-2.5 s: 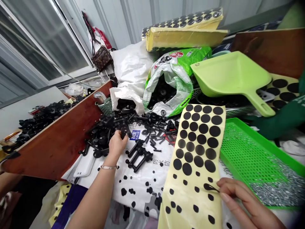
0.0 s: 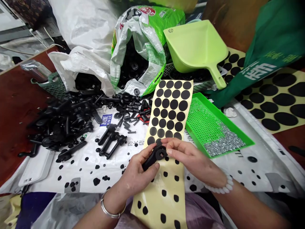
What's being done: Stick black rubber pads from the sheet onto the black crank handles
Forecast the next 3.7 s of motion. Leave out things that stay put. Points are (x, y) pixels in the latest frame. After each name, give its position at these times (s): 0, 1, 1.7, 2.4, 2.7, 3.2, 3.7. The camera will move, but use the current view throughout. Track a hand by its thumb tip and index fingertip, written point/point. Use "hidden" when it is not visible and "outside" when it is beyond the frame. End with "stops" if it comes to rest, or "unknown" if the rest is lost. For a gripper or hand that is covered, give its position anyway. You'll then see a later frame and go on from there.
left hand: (158, 163)/(157, 143) (157, 158)/(158, 145) (157, 159)/(158, 147) (158, 156)/(155, 145) (159, 158)/(156, 145) stops
right hand: (165, 148)/(171, 157) (165, 146)/(168, 153) (168, 147)/(166, 151) (168, 150)/(162, 143) (168, 153)/(161, 146) (171, 154)/(163, 150) (170, 155)/(163, 148)

